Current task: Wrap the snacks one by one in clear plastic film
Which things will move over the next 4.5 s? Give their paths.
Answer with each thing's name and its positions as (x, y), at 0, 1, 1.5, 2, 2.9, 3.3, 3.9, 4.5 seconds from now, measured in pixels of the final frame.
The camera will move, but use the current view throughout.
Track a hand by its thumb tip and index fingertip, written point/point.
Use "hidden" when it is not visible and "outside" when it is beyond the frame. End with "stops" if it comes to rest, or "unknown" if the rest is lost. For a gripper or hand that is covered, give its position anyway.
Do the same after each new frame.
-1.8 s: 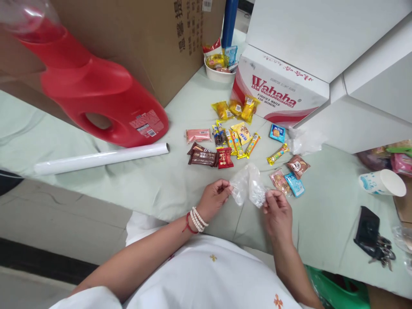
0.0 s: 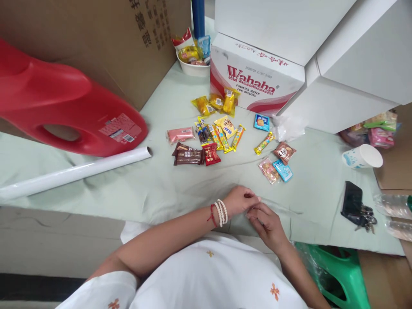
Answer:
clear plastic film sheet: (257, 197) (257, 190) (252, 198) (251, 196) (243, 197) (235, 200) (240, 193) (239, 194)
left hand: (260, 199)/(257, 205) (243, 184)/(241, 188) (237, 187)/(238, 192) (249, 186)/(246, 184) (226, 186)/(222, 197) (206, 191)/(202, 187) (212, 180)/(209, 188) (197, 197)/(217, 188)
right hand: (251, 216)/(246, 219) (248, 218)/(242, 213) (263, 187)/(265, 188) (264, 193)/(264, 196) (272, 189)/(276, 192) (264, 184)/(266, 187) (268, 169)/(268, 170) (249, 151)/(245, 143)

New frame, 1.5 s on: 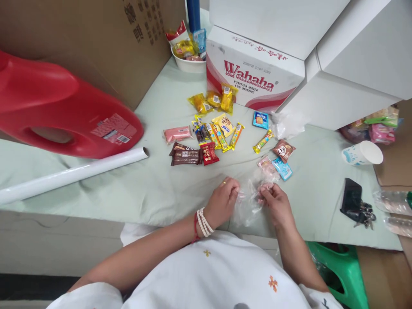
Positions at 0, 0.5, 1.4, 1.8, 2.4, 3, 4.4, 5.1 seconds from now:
clear plastic film sheet: (251, 199) (249, 197) (242, 199) (233, 201) (239, 194) (237, 195) (244, 193) (244, 193)
reddish-brown snack packet: (283, 150) (283, 150) (283, 150) (283, 150) (283, 150) (283, 150) (283, 150) (307, 162)
left hand: (236, 187)/(237, 192) (249, 186)/(245, 183) (224, 187)/(221, 197) (204, 191)/(201, 187) (211, 180)/(207, 188) (195, 197)/(216, 188) (217, 186)/(215, 170) (224, 197)/(222, 173)
right hand: (262, 186)/(264, 187) (263, 193)/(264, 196) (272, 189)/(275, 191) (263, 184)/(266, 186) (268, 167)/(268, 169) (248, 150)/(244, 142) (285, 205)/(277, 196) (310, 165)/(311, 155)

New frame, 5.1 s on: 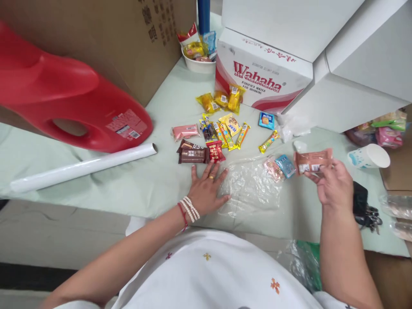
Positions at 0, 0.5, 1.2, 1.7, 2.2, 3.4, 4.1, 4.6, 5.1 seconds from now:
clear plastic film sheet: (253, 187) (253, 187) (253, 187) (247, 194) (250, 182) (248, 182) (244, 186) (251, 182) (253, 183)
reddish-brown snack packet: (313, 161) (247, 188) (245, 190) (245, 189) (245, 189) (245, 185) (238, 186) (246, 184) (248, 183)
left hand: (229, 195)/(228, 171) (227, 207)/(225, 176) (216, 189)/(210, 171) (206, 220)/(224, 208) (211, 174)/(207, 181) (236, 193)/(249, 185) (215, 167)/(215, 165) (242, 186)/(245, 189) (242, 185)/(234, 175)
right hand: (316, 165)/(317, 155) (256, 202)/(250, 184) (253, 217)/(251, 197) (268, 213)/(261, 211) (272, 177)/(267, 176) (251, 170)/(245, 170) (245, 199)/(230, 192) (249, 203)/(235, 196) (260, 186)/(257, 186)

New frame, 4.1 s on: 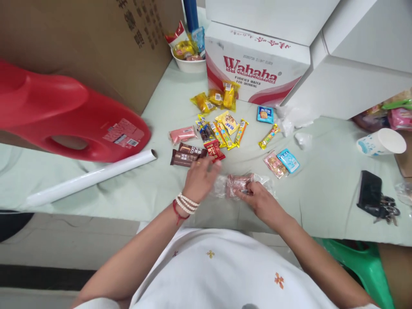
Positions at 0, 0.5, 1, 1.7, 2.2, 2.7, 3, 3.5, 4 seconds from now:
clear plastic film sheet: (243, 185) (251, 181) (253, 181) (278, 171) (306, 145) (327, 125) stops
reddish-brown snack packet: (239, 185) (246, 183) (249, 181) (275, 173) (303, 146) (327, 125) stops
clear plastic film sheet: (303, 139) (303, 139) (303, 139) (303, 139) (303, 139) (303, 142) (242, 178) (230, 181) (234, 177)
left hand: (214, 168)/(214, 165) (243, 185)/(247, 187) (244, 183)/(235, 173) (246, 197)/(252, 184) (192, 203)/(194, 199) (194, 204)/(197, 203) (242, 189)/(235, 180) (213, 174)/(209, 178) (233, 185)/(236, 186)
right hand: (248, 197)/(232, 191) (252, 202)/(236, 195) (262, 183)/(259, 184) (286, 177)/(282, 171) unknown

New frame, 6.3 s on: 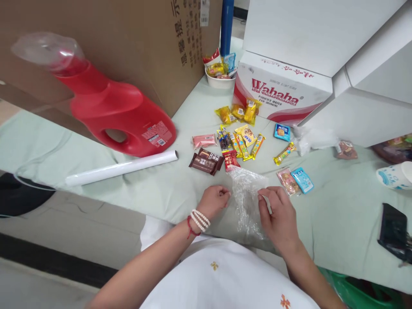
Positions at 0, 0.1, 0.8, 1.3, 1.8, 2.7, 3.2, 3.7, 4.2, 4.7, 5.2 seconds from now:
clear plastic film sheet: (248, 199) (248, 196) (248, 197) (248, 203) (250, 210) (265, 202) (267, 195) (263, 193) (258, 199) (254, 205) (254, 205)
left hand: (232, 193)/(231, 199) (233, 194)/(232, 200) (236, 197)/(236, 199) (235, 195)/(230, 197) (250, 193)/(241, 193) (230, 194)/(244, 190) (232, 201)/(240, 194) (240, 193)/(238, 194) (228, 210)/(243, 187) (229, 215)/(239, 187) (230, 217)/(239, 188)
right hand: (259, 201)/(254, 197) (247, 203)/(247, 200) (241, 201)/(240, 205) (255, 198)/(256, 201) (250, 203)/(251, 206) (293, 205)/(292, 210) (291, 197)/(288, 198) (264, 240)/(250, 239) (269, 218)/(268, 198) (246, 153)/(244, 156) (227, 158)/(229, 149)

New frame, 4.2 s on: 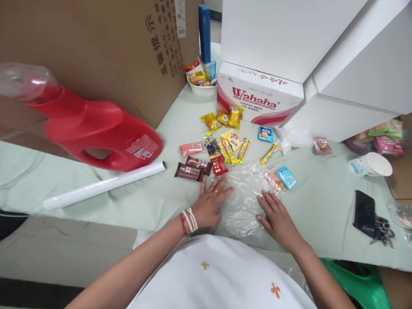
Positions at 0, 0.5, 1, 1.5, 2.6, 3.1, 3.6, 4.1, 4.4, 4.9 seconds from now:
clear plastic film sheet: (247, 199) (243, 206) (243, 206) (243, 206) (243, 206) (243, 206) (243, 206) (243, 206) (238, 203) (241, 187)
pair of dark brown chocolate bars: (193, 169) (193, 169) (193, 169) (188, 171) (235, 198) (236, 197) (237, 194) stops
left hand: (219, 213)/(233, 189) (221, 218)/(229, 190) (222, 219)/(228, 191) (222, 220)/(229, 193) (223, 213)/(224, 185) (220, 216)/(223, 182) (219, 211)/(220, 181) (203, 205)/(219, 200) (203, 223)/(217, 205) (208, 189)/(207, 192)
right hand: (259, 216)/(257, 197) (232, 158)/(231, 160) (214, 163)/(216, 155) (188, 176)/(194, 167) (246, 200)/(235, 190) (242, 204)/(235, 190) (242, 201)/(234, 187) (258, 239)/(250, 227) (263, 214)/(255, 214) (263, 176)/(259, 177)

